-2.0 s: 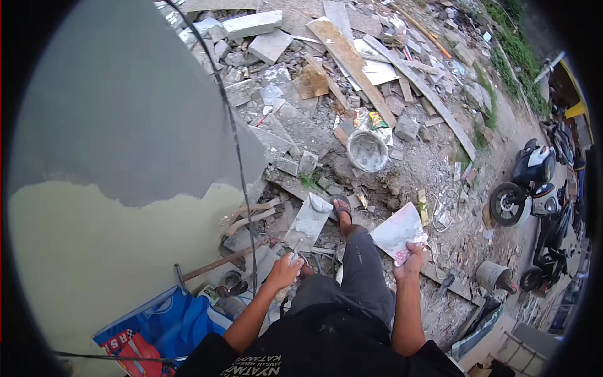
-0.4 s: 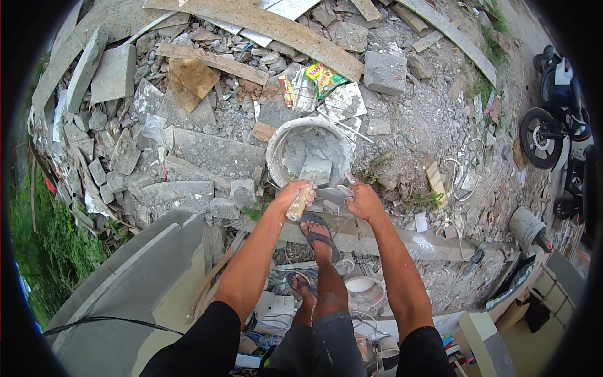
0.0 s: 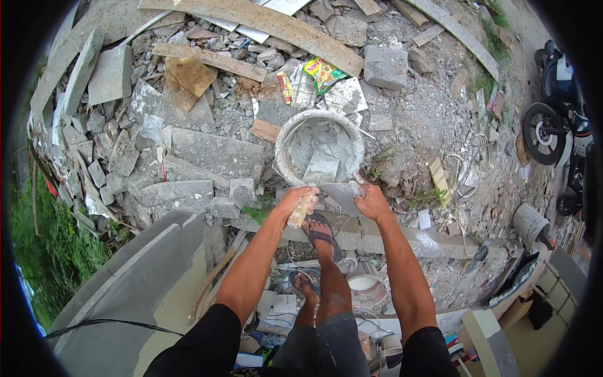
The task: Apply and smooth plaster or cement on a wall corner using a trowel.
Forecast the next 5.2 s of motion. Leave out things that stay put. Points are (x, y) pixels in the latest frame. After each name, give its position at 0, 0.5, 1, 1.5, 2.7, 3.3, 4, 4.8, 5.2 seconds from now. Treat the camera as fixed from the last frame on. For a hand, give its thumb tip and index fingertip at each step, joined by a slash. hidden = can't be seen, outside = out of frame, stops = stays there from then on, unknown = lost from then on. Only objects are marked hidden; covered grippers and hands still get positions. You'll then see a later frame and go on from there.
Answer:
metal trowel with wooden handle: (314, 184) (320, 184) (303, 182) (311, 209) (302, 193) stops
flat white and pink plastic smoothing sheet: (343, 197) (349, 192) (363, 199) (352, 213) (275, 290) (208, 323) (131, 307) (104, 334) (149, 300)
black twisted cable: (118, 321) (118, 321) (118, 321) (118, 321) (118, 321) outside hidden hidden hidden
left hand: (315, 188)/(318, 192) (316, 184)/(323, 188) (305, 214)/(303, 209) (299, 236)/(291, 225) (181, 316)/(164, 323) outside outside stops
right hand: (356, 199)/(357, 192) (360, 192)/(361, 183) (376, 207)/(373, 198) (369, 218)/(363, 199) (295, 301)/(284, 273) (217, 329)/(206, 312) (140, 320)/(133, 308) (120, 346)/(109, 334) (152, 312)/(151, 306)

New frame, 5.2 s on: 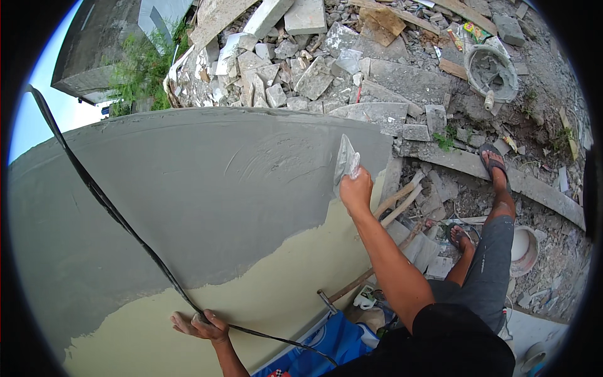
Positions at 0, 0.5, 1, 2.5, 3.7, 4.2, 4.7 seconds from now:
flat white and pink plastic smoothing sheet: (347, 162) (249, 220) (314, 174) (346, 145) (287, 219) (344, 133) (288, 206)
black twisted cable: (143, 242) (142, 245) (136, 259) (154, 247) (148, 266) (150, 253) (166, 251)
right hand: (343, 179)/(342, 175) (279, 236)/(269, 213) (324, 195)/(314, 174) (349, 151)/(348, 142) (305, 236)/(293, 216) (352, 148)/(352, 145) (308, 219)/(300, 208)

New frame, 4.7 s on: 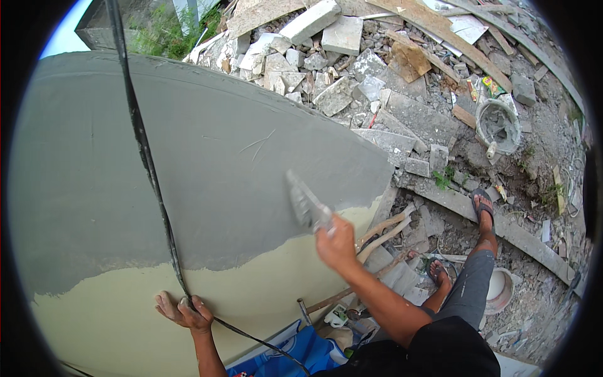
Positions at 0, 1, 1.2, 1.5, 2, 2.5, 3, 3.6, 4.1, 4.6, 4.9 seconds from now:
flat white and pink plastic smoothing sheet: (309, 204) (377, 201) (347, 207) (354, 232) (342, 209) (377, 187) (309, 254) (343, 226) (374, 218) (334, 232) (350, 234)
black twisted cable: (166, 221) (132, 251) (131, 269) (132, 255) (134, 265) (128, 248) (126, 251) (143, 281) (136, 272) (133, 275) (127, 266)
left hand: (191, 298)/(185, 298) (185, 302)/(176, 302) (184, 305)/(174, 306) (186, 301)/(176, 302) (186, 301)/(177, 304) (184, 299)/(176, 300) (183, 300)/(173, 300) (185, 301)/(177, 308) (183, 295)/(177, 302) (183, 303)/(177, 306) (180, 303)/(170, 302)
right hand: (325, 221)/(321, 208) (377, 217)/(379, 207) (338, 225)/(346, 209) (354, 246)/(359, 234) (341, 229)/(345, 214) (376, 206)/(379, 195) (325, 267)/(323, 250) (335, 242)/(342, 229) (374, 219)/(371, 212) (332, 252)/(334, 238) (355, 248)/(355, 241)

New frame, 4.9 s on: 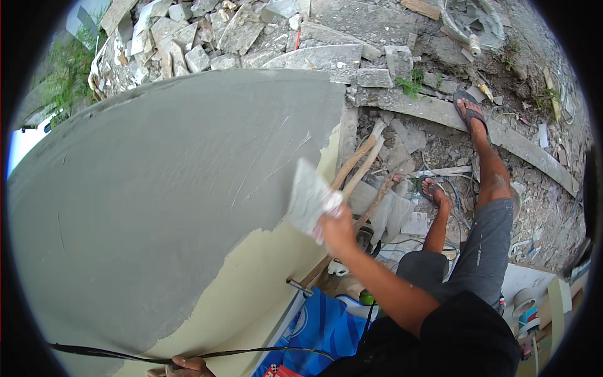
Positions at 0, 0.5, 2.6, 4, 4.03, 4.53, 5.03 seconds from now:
flat white and pink plastic smoothing sheet: (311, 200) (343, 143) (345, 138) (278, 136) (268, 147) (323, 99) (349, 127)
black twisted cable: (118, 356) (311, 341) (232, 348) (127, 358) (128, 358) (126, 360) (121, 356)
left hand: (174, 360)/(168, 361) (171, 363)/(165, 368) (177, 360)/(164, 369) (179, 358)/(168, 370) (179, 358)/(168, 370) (177, 361)/(164, 373) (181, 356)/(165, 367)
right hand: (323, 215)/(321, 207) (343, 149)/(343, 143) (350, 142)/(347, 139) (286, 163)/(288, 141) (271, 181)/(271, 152) (328, 114)/(327, 110) (356, 135)/(353, 131)

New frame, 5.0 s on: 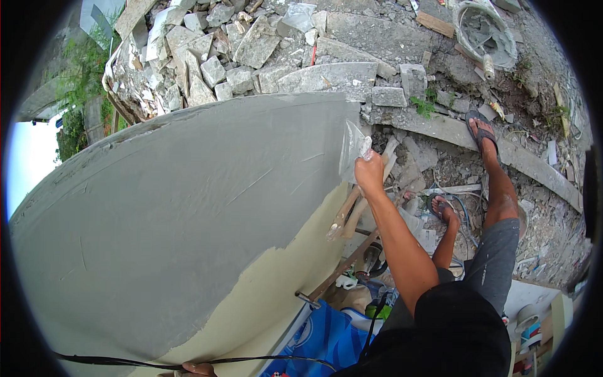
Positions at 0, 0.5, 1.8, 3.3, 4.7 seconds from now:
flat white and pink plastic smoothing sheet: (354, 151) (294, 174) (293, 213) (325, 173) (182, 286)
black twisted cable: (127, 363) (125, 365) (125, 359) (127, 359) (140, 297)
left hand: (186, 365)/(171, 375) (188, 365)/(182, 369) (185, 370)/(176, 371) (182, 367)/(175, 369) (194, 351)/(186, 353)
right hand: (361, 159)/(359, 155) (300, 198)/(301, 190) (304, 240)/(299, 215) (333, 179)/(327, 174) (224, 308)/(186, 292)

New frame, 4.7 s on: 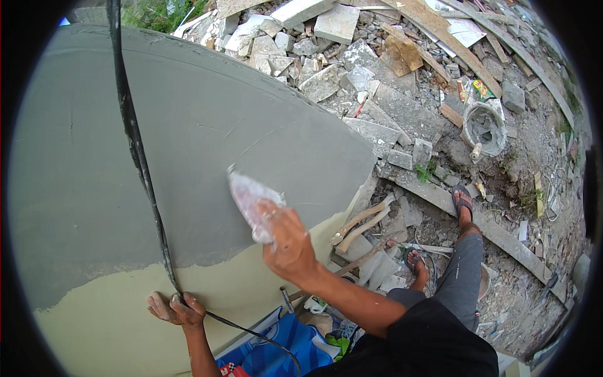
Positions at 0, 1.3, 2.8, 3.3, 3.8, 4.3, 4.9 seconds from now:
flat white and pink plastic smoothing sheet: (255, 204) (272, 257) (370, 140) (337, 133) (340, 135) (351, 160) (367, 168)
black twisted cable: (158, 221) (163, 233) (313, 286) (326, 268) (327, 273) (324, 283) (317, 270)
left hand: (184, 294)/(175, 294) (181, 291)/(173, 291) (342, 317)/(340, 323) (351, 297)/(350, 302) (350, 299)/(348, 302) (351, 302)/(347, 307) (350, 312)/(348, 315)
right hand: (275, 235)/(262, 206) (294, 274)/(285, 260) (385, 135)/(368, 150) (353, 126)/(347, 145) (357, 127)/(338, 136) (360, 164)/(347, 165) (379, 168)/(364, 169)

